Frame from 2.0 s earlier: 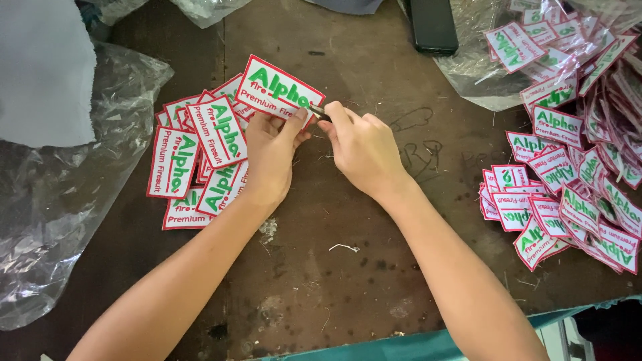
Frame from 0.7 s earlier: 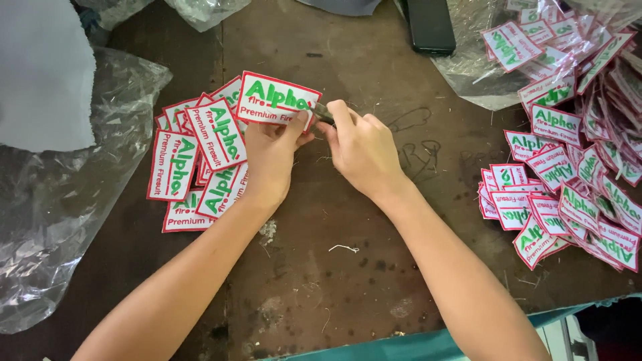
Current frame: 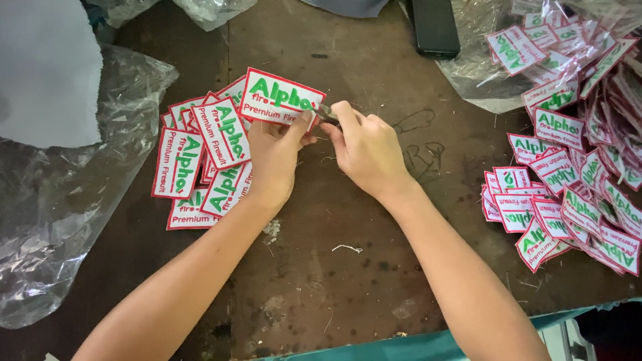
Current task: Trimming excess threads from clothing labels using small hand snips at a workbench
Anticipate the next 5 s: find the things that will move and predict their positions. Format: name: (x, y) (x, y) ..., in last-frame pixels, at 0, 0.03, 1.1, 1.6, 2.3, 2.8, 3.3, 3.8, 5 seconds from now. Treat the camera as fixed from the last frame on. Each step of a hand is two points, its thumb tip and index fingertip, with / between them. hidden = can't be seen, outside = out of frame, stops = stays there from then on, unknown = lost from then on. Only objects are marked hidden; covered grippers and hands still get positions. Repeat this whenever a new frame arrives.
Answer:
small metal thread snips: (326, 114) (326, 114) (326, 116) (327, 117) (326, 113) (357, 116) (365, 111) (382, 97) (367, 90)
red-bordered Alpha label: (282, 100) (282, 100) (283, 100) (284, 100) (279, 95) (308, 100) (315, 110) (346, 103) (210, 148)
red-bordered Alpha label: (517, 213) (517, 213) (517, 213) (517, 213) (517, 213) (517, 213) (517, 213) (517, 213) (538, 191)
left hand: (310, 113)/(291, 98) (310, 113)/(292, 98) (312, 113)/(293, 103) (310, 112)/(293, 101) (307, 107)/(293, 101) (321, 114)/(321, 112) (304, 107)/(308, 111) (300, 107)/(307, 90) (531, 224)/(515, 186)
right hand: (323, 126)/(335, 122) (324, 126)/(336, 122) (324, 126)/(336, 120) (322, 128)/(335, 120) (324, 123)/(337, 119) (333, 111)/(336, 122) (337, 111)/(342, 123) (358, 100)/(360, 103) (362, 97)/(367, 97)

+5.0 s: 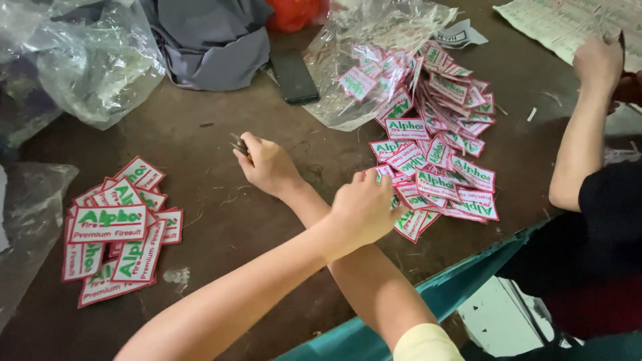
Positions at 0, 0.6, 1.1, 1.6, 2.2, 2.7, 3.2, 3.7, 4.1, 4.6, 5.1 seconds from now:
small metal thread snips: (242, 146) (240, 146) (241, 140) (256, 166) (235, 164) (237, 163) (188, 186) (199, 209) (187, 192) (194, 188) (183, 190)
red-bordered Alpha label: (386, 187) (370, 181) (291, 163) (188, 175) (182, 191) (181, 184) (171, 181) (189, 195) (164, 184) (165, 184) (159, 171)
left hand: (402, 213)/(382, 187) (381, 179)/(378, 177) (285, 183)/(272, 179) (206, 180)/(202, 172) (177, 195)/(174, 184) (165, 193)/(160, 180) (151, 189)/(153, 182) (170, 222)/(177, 218) (161, 200)/(165, 197) (160, 201)/(161, 196) (166, 196)/(159, 178)
right hand: (239, 153)/(245, 152) (236, 152)/(243, 151) (234, 145)/(240, 146) (232, 171)/(232, 173) (213, 164)/(218, 171) (217, 158)/(226, 171) (193, 196)/(197, 180) (197, 225)/(203, 211) (194, 206)/(195, 195) (199, 201)/(199, 196) (186, 200)/(189, 178)

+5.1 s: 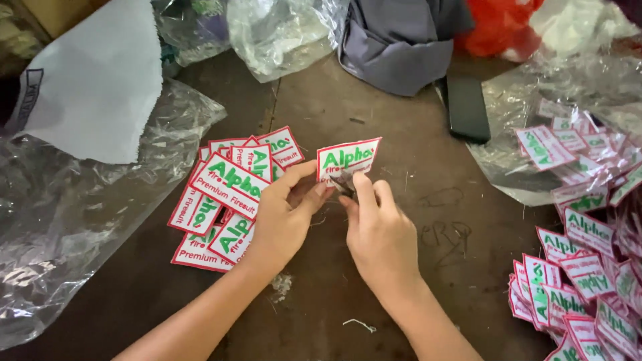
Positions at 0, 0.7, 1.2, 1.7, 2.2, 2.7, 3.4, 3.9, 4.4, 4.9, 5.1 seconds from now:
small metal thread snips: (343, 187) (350, 183) (364, 177) (346, 185) (349, 181) (417, 178) (356, 184) (365, 184) (355, 191) (363, 189) (357, 190)
red-bordered Alpha label: (347, 162) (350, 172) (355, 176) (346, 172) (353, 171) (359, 182) (335, 183) (338, 188) (338, 187) (340, 188) (333, 193)
left hand: (326, 186)/(324, 162) (329, 193)/(337, 173) (330, 192)/(338, 178) (329, 188)/(332, 178) (329, 186)/(332, 176) (333, 193)/(340, 179) (323, 184)/(327, 178) (324, 191)/(327, 186) (328, 188)/(326, 178) (330, 189)/(329, 181) (327, 191)/(324, 181)
right hand: (342, 199)/(355, 178) (346, 195)/(363, 186) (361, 187)/(368, 183) (346, 197)/(355, 193) (349, 193)/(357, 190) (380, 173)/(401, 179) (349, 198)/(368, 182) (359, 195)/(373, 183) (347, 201)/(361, 198) (357, 192)/(363, 201) (352, 201)/(366, 197)

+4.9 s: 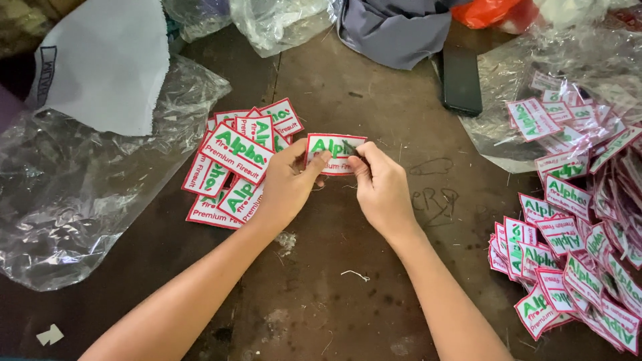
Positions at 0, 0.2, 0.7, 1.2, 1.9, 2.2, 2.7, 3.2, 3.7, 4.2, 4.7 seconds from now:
small metal thread snips: (356, 152) (351, 154) (345, 163) (354, 161) (350, 163) (350, 161) (348, 166) (355, 160) (351, 151) (344, 157) (345, 152)
red-bordered Alpha label: (336, 154) (330, 159) (330, 174) (331, 174) (329, 174) (328, 173) (326, 176) (330, 169) (327, 131) stops
left hand: (326, 154)/(326, 148) (324, 157)/(321, 148) (327, 167)/(328, 161) (326, 167)/(328, 161) (322, 168)/(325, 160) (322, 166)/(323, 159) (322, 169)/(327, 161) (324, 165)/(327, 158) (305, 140)/(310, 133) (322, 148)/(315, 132) (327, 153)/(325, 146)
right hand: (351, 156)/(356, 164) (346, 163)/(360, 160) (345, 171)/(353, 164) (350, 169)/(357, 161) (348, 172)/(356, 158) (347, 170)/(356, 158) (344, 173)/(353, 168) (349, 163)/(353, 165) stops

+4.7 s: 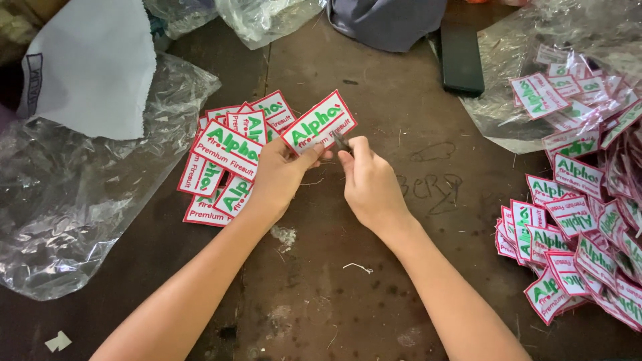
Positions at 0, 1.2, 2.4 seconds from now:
small metal thread snips: (342, 143) (376, 147) (348, 148)
red-bordered Alpha label: (319, 124) (322, 137) (306, 135)
left hand: (323, 146)/(322, 138) (337, 154)/(327, 143) (322, 145)/(320, 154)
right hand: (342, 155)/(348, 153) (351, 145)/(346, 155) (351, 149)/(364, 164)

